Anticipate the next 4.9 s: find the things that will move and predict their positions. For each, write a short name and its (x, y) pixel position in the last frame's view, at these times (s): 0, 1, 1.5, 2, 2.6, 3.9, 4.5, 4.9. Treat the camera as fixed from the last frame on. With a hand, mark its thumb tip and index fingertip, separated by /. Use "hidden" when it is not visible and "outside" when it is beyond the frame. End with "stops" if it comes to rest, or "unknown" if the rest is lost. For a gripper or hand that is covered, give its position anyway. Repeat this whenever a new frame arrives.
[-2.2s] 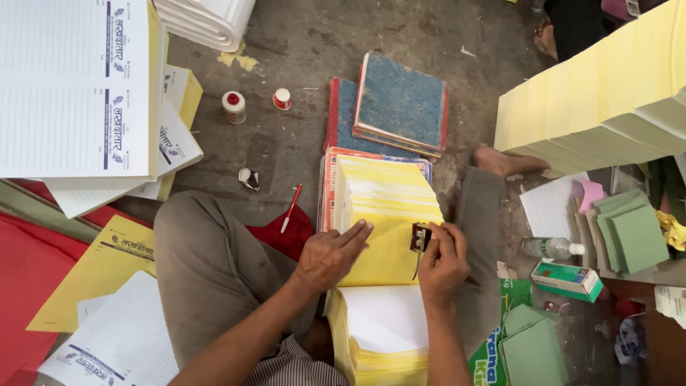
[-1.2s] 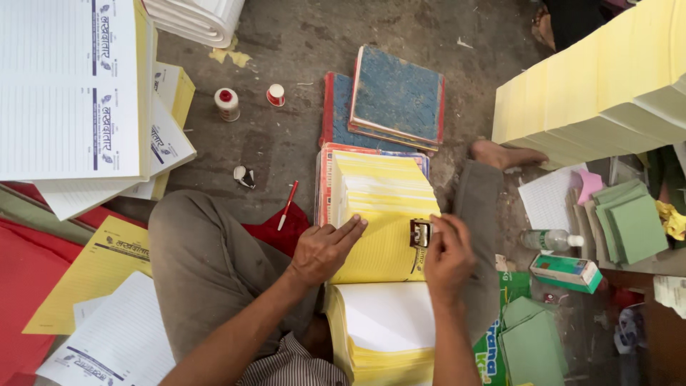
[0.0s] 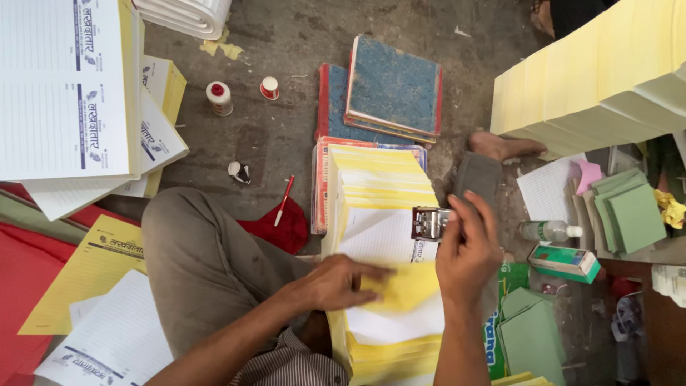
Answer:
metal numbering stamp: (430, 223) (425, 227) (424, 228) (421, 233) (422, 231) (419, 230) (422, 232) (416, 233)
left hand: (369, 286)/(383, 262) (370, 263)/(378, 241) (366, 268)/(376, 244) (359, 248)/(367, 227) (349, 233)/(363, 217) (355, 240)/(362, 219) (350, 234)/(365, 217) (348, 230)/(361, 212)
right hand: (458, 223)/(457, 210) (447, 218)/(446, 203) (443, 216)/(441, 202) (439, 221)/(435, 206) (441, 224)/(436, 209) (441, 219)/(437, 203) (442, 224)/(437, 209) (435, 221)/(431, 205)

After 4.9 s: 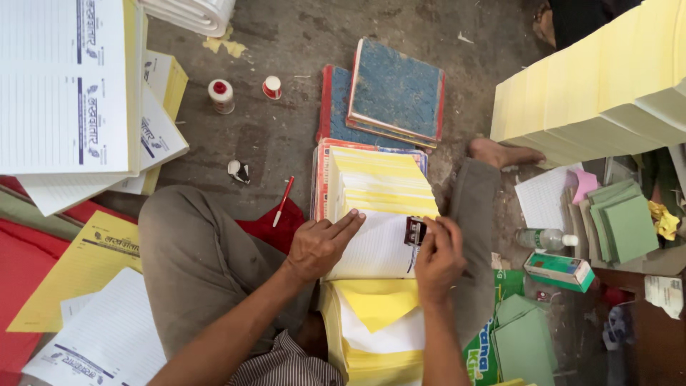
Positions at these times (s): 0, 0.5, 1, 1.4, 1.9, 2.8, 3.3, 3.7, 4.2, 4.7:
left hand: (348, 229)/(362, 211) (348, 232)/(364, 214) (350, 230)/(363, 216) (354, 238)/(360, 217) (350, 233)/(363, 214) (358, 242)/(366, 219) (357, 240)/(365, 219) (362, 253)/(371, 230) (361, 252)/(371, 228) (357, 239)/(366, 218)

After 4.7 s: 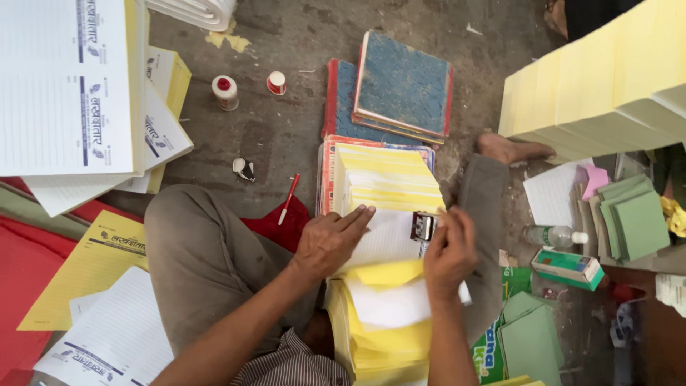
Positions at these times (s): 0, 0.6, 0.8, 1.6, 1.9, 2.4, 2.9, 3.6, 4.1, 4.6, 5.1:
metal numbering stamp: (424, 226) (430, 226) (436, 217) (437, 218) (425, 231) (424, 232) (424, 231) (441, 222) stops
left hand: (362, 235)/(371, 213) (354, 224)/(369, 208) (368, 274)/(385, 252) (354, 236)/(372, 220) (360, 241)/(368, 219) (361, 243)/(369, 221) (357, 230)/(369, 211) (361, 269)/(383, 249) (360, 279)/(383, 264) (369, 282)/(387, 257) (371, 288)/(383, 268)
right hand: (445, 216)/(443, 199) (450, 219)/(447, 205) (467, 221)/(465, 207) (459, 217)/(457, 203) (448, 223)/(444, 206) (447, 223)/(445, 207) (448, 221)/(444, 205) (471, 226)/(468, 212) (469, 226)/(469, 213) (468, 229)/(467, 215) (464, 227)/(461, 212)

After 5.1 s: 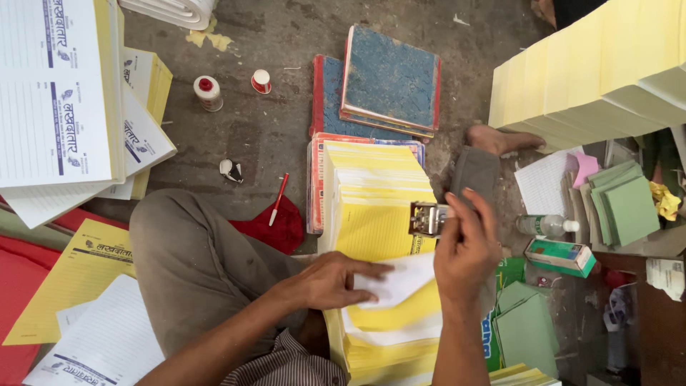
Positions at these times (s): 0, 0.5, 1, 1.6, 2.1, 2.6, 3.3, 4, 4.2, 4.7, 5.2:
metal numbering stamp: (429, 219) (426, 221) (430, 224) (476, 238) (484, 234) (442, 222) (448, 216) (426, 217) stops
stack of yellow and white forms: (377, 238) (379, 239) (380, 241) (391, 243) (381, 235) stops
left hand: (367, 287)/(379, 267) (364, 270)/(375, 247) (370, 303)/(387, 286) (355, 360)/(377, 351) (364, 297)/(363, 284) (350, 231)/(363, 215) (360, 260)/(369, 240) (366, 294)/(384, 267) (340, 233)/(359, 215) (344, 234)/(360, 214) (348, 230)/(362, 214)
right hand: (457, 223)/(454, 208) (452, 219)/(450, 205) (455, 220)/(455, 205) (510, 230)/(515, 220) (524, 233)/(531, 221) (466, 211)/(470, 194) (470, 204)/(470, 192) (452, 210)/(452, 196) (438, 213)/(436, 199) (442, 213)/(436, 200) (446, 214)/(443, 202)

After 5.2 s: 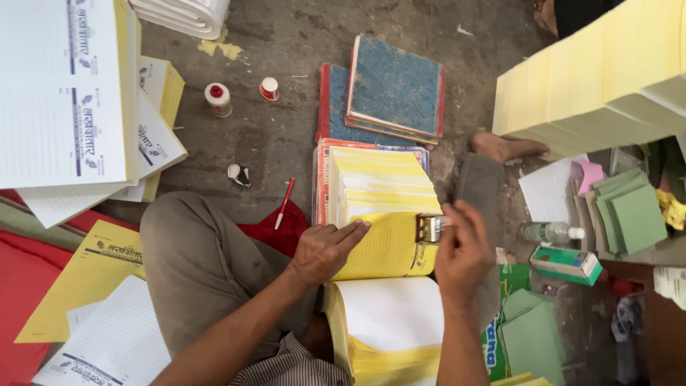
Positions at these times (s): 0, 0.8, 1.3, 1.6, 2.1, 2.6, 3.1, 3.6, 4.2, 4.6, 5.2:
metal numbering stamp: (431, 228) (423, 227) (419, 230) (432, 218) (429, 217) (424, 218) (423, 221) (421, 224) (417, 229) (420, 227) (423, 228)
left hand: (353, 236)/(367, 220) (361, 244)/(367, 226) (354, 235)/(363, 216) (370, 288)/(382, 279) (367, 290)/(384, 267) (372, 297)/(389, 271) (369, 270)/(381, 243) (369, 269)/(377, 240) (351, 230)/(366, 215) (360, 242)/(366, 220) (347, 233)/(363, 215)
right hand: (451, 221)/(447, 208) (443, 218)/(441, 201) (441, 220)/(438, 204) (463, 222)/(460, 208) (458, 220)/(454, 206) (451, 220)/(448, 205) (451, 221)/(448, 205) (443, 218)/(440, 203) (437, 215)/(432, 202) (442, 215)/(439, 199) (442, 222)/(438, 207)

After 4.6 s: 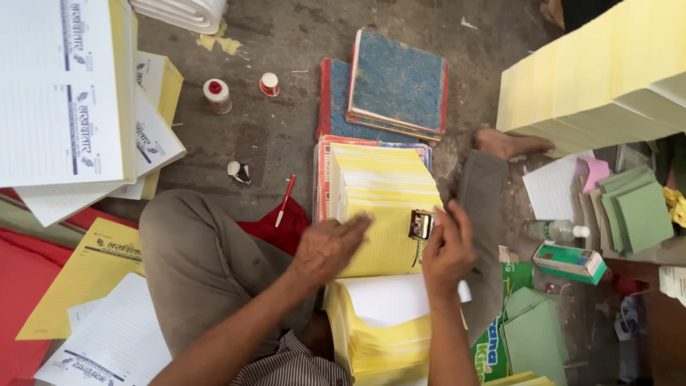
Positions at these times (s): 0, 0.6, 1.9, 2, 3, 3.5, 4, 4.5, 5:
metal numbering stamp: (421, 225) (424, 226) (419, 228) (421, 227) (447, 222) (435, 225) (431, 223) (435, 226) (440, 225)
left hand: (361, 239)/(367, 217) (348, 229)/(364, 212) (354, 237)/(363, 217) (346, 230)/(363, 213) (354, 270)/(380, 263) (354, 232)/(364, 219) (355, 234)/(364, 223) (351, 240)/(366, 230) (354, 246)/(371, 238)
right hand: (444, 213)/(442, 197) (444, 220)/(440, 205) (440, 217)/(436, 201) (440, 215)/(435, 202) (472, 217)/(473, 206) (455, 222)/(452, 209) (455, 224)/(450, 208) (460, 228)/(457, 212) (466, 226)/(463, 214)

